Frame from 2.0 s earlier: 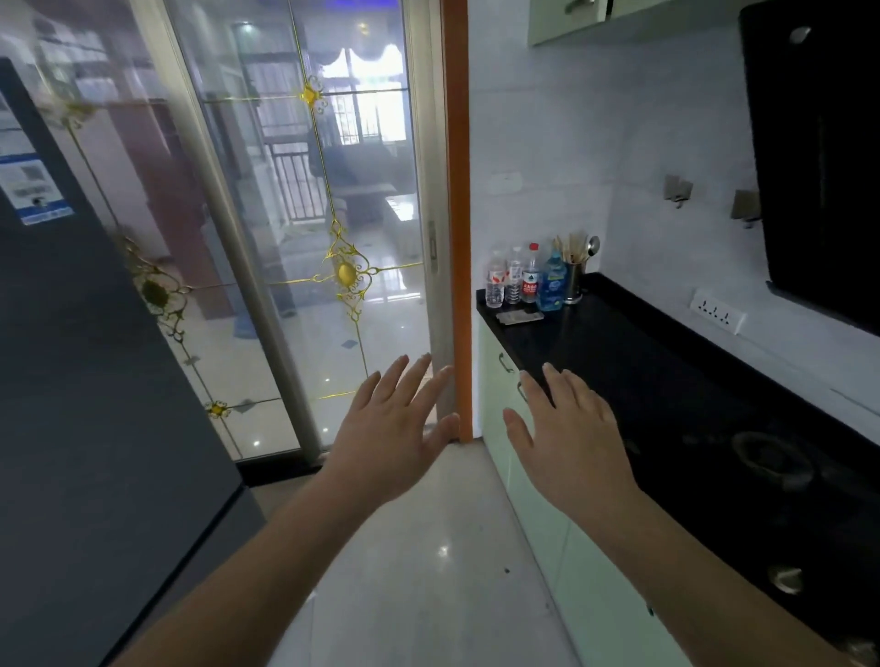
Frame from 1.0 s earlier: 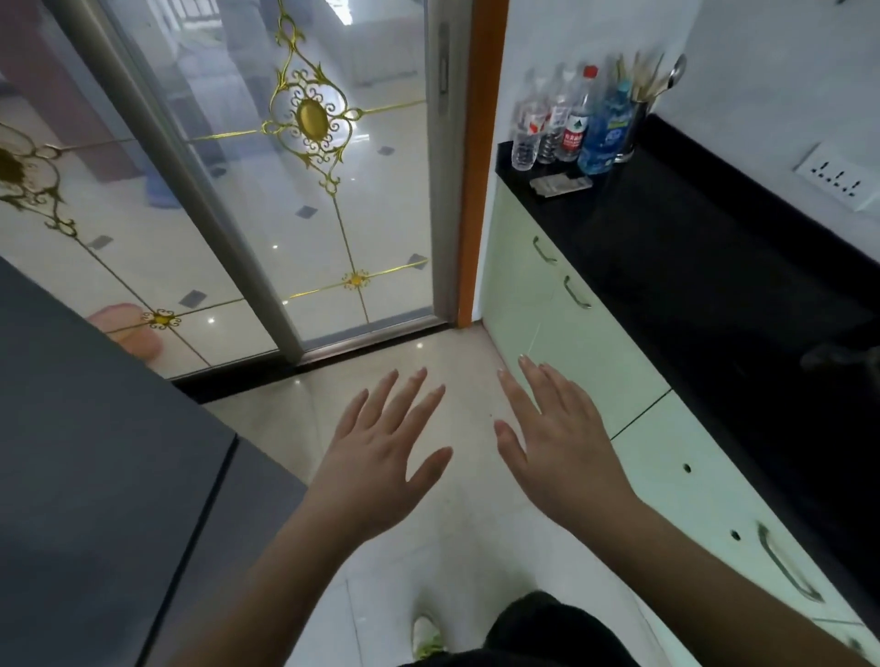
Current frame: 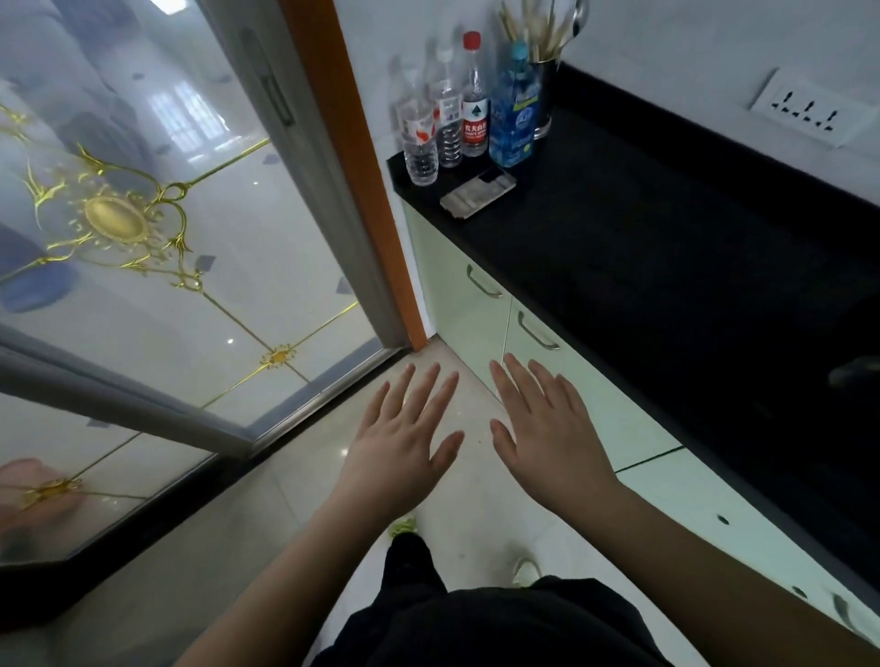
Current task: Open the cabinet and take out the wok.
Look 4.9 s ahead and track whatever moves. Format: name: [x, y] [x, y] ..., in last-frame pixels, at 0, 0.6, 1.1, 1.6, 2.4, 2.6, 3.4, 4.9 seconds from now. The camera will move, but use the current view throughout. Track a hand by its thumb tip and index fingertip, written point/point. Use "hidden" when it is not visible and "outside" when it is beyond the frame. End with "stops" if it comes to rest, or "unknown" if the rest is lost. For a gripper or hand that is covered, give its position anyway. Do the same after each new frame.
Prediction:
pale green cabinet door: [461, 296] [461, 296] [461, 296] [461, 296] [461, 296] [457, 300] [438, 291] [373, 274]
pale green cabinet door: [591, 395] [591, 395] [591, 395] [591, 395] [591, 395] [561, 383] [552, 398] [514, 428]
left hand: [465, 427]/[453, 362] [428, 323]/[436, 271] [466, 307]/[482, 275] [462, 303]/[484, 283] [468, 309]/[492, 293] [467, 310]/[494, 297] [421, 336]/[459, 309] [289, 304]/[305, 296]
right hand: [497, 417]/[502, 371] [454, 349]/[480, 312] [488, 332]/[510, 302] [478, 320]/[508, 298] [492, 327]/[527, 317] [495, 330]/[531, 324] [471, 370]/[500, 360] [457, 410]/[483, 442]

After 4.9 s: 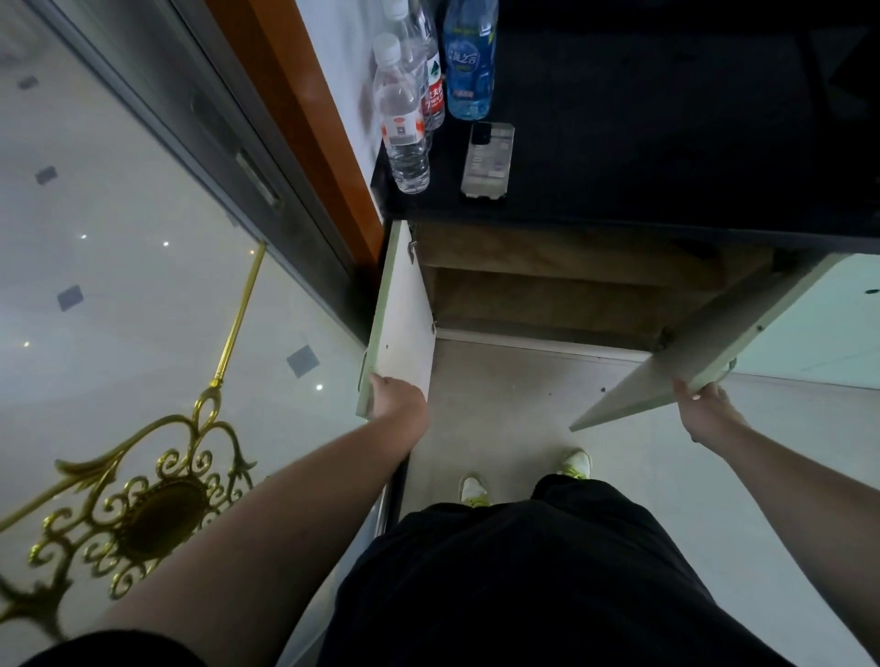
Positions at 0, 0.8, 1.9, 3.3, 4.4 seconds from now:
pale green cabinet door: [401, 323] [369, 328] stops
pale green cabinet door: [701, 351] [724, 367] [790, 381] [671, 327] [671, 327]
left hand: [398, 420]/[395, 399] [681, 402]/[676, 375] [761, 406]/[776, 364] [669, 319]/[664, 277] [641, 279]/[642, 250]
right hand: [678, 375]/[705, 383] [758, 438]/[787, 414] [856, 458]/[858, 416] [692, 331]/[714, 291] [657, 291]/[673, 269]

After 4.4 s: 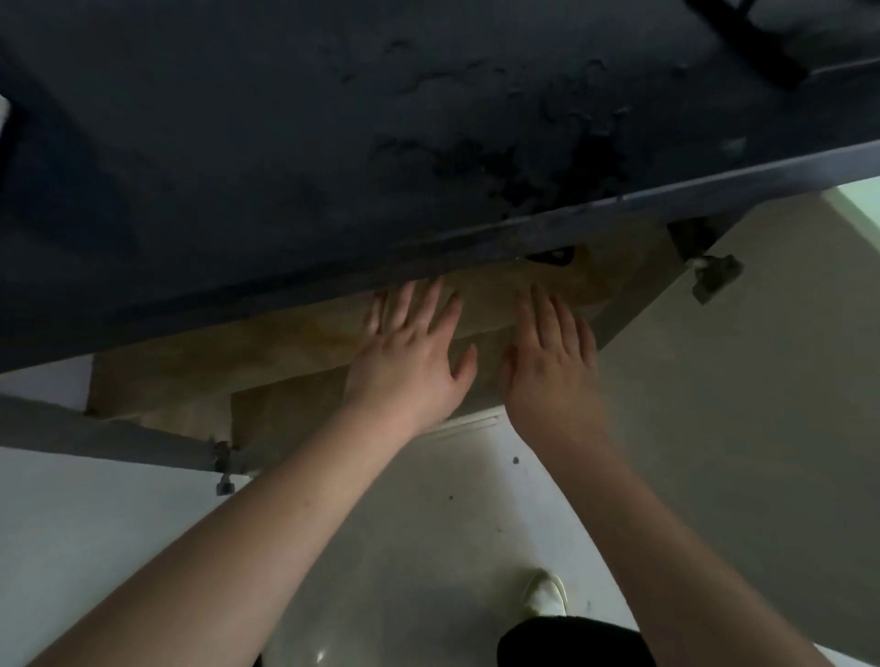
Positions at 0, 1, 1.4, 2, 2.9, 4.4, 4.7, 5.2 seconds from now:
black wok with long handle: [550, 256] [550, 256] [346, 243] [349, 249] [368, 267] [387, 387] [328, 529] outside
left hand: [473, 343]/[458, 284] [468, 316]/[454, 265] [414, 283]/[430, 294] [393, 275]/[428, 297] [436, 322]/[436, 339] [479, 567]/[448, 581] outside unknown
right hand: [514, 349]/[526, 300] [497, 260]/[506, 227] [463, 283]/[478, 271] [397, 339]/[397, 336] [402, 406]/[403, 411] outside outside unknown

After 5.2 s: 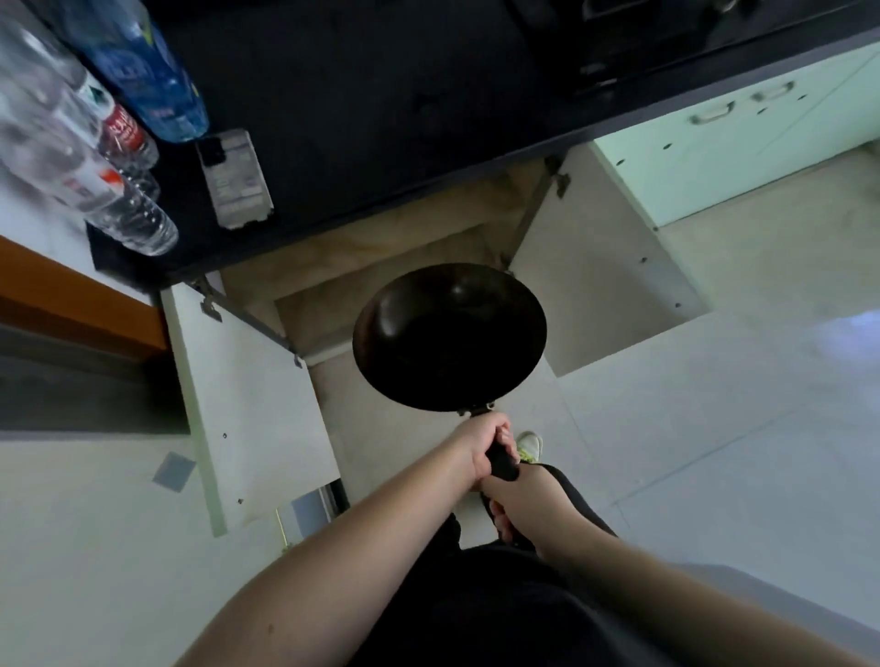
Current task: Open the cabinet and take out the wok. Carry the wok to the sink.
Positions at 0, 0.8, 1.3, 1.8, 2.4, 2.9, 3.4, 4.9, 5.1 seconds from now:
black wok with long handle: [450, 337] [821, 181] outside outside outside outside outside outside outside
left hand: [511, 433]/[497, 429] [774, 353]/[776, 355] outside outside outside outside outside outside outside
right hand: [485, 489]/[488, 500] [749, 428]/[754, 437] [874, 308]/[878, 319] outside outside outside outside outside outside

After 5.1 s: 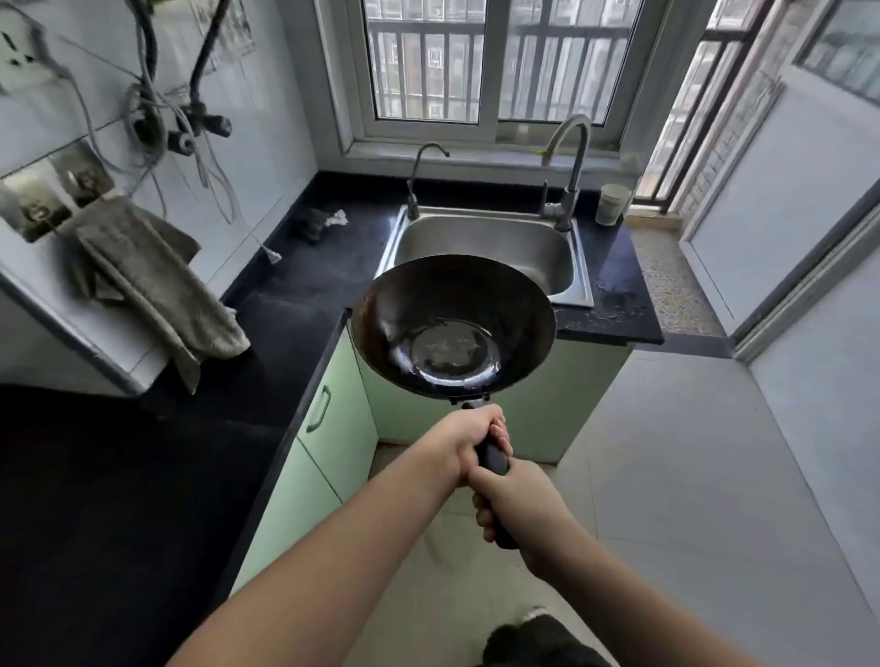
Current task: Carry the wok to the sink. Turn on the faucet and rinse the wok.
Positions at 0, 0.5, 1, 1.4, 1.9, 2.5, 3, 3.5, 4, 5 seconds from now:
black wok with long handle: [454, 327] [506, 239] [507, 217] [488, 217] [487, 230] [496, 235] [494, 235] [488, 244] [490, 235] [517, 234]
left hand: [507, 427]/[494, 422] [536, 314]/[531, 302] [529, 280]/[526, 267] [505, 275]/[499, 260] [500, 285]/[495, 267] [506, 287]/[505, 273] [505, 277]/[504, 281] [502, 281]/[503, 289] [494, 280]/[490, 272] [509, 281]/[507, 271]
right hand: [475, 483]/[476, 487] [518, 330]/[524, 332] [506, 281]/[512, 283] [476, 259]/[482, 266] [474, 270]/[478, 273] [487, 273]/[488, 276] [489, 279]/[489, 277] [516, 259]/[513, 273] [558, 253]/[550, 258] [552, 204]/[544, 195]

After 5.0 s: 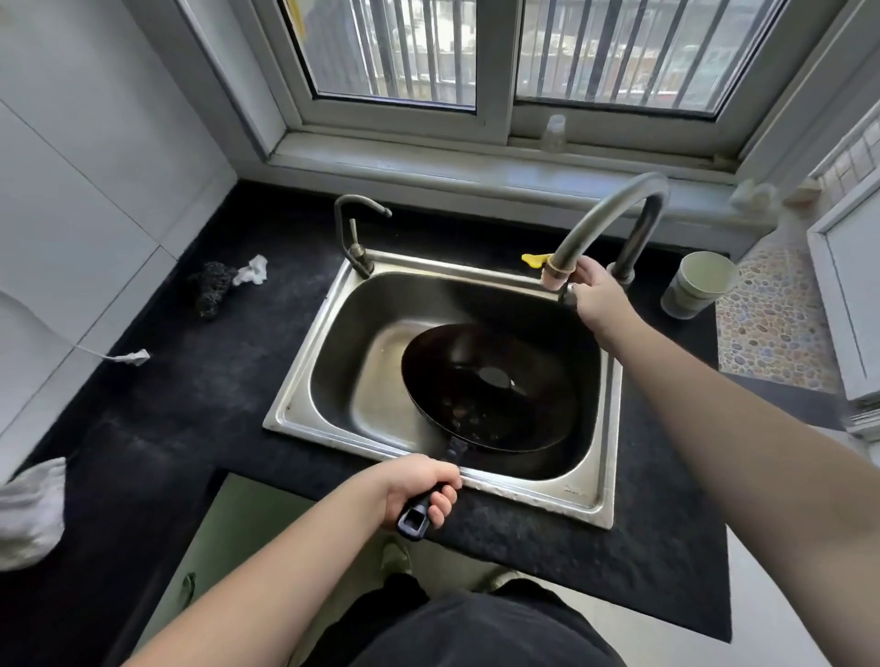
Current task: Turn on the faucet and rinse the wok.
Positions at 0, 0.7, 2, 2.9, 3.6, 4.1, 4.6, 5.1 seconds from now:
black wok with long handle: [490, 386] [488, 386] [484, 401] [450, 418] [456, 392] [436, 389] [421, 373] [402, 339]
left hand: [457, 488]/[448, 483] [455, 491]/[446, 483] [484, 498]/[486, 520] [442, 493]/[435, 493] [403, 546]/[398, 540] [401, 548]/[400, 534] [366, 543]/[363, 541] [367, 532]/[362, 537]
right hand: [576, 298]/[569, 268] [571, 302]/[548, 268] [479, 479]/[471, 505] [417, 434]/[416, 468] [395, 477]/[393, 495] [396, 472]/[389, 501] [358, 474]/[364, 501] [353, 466]/[362, 483]

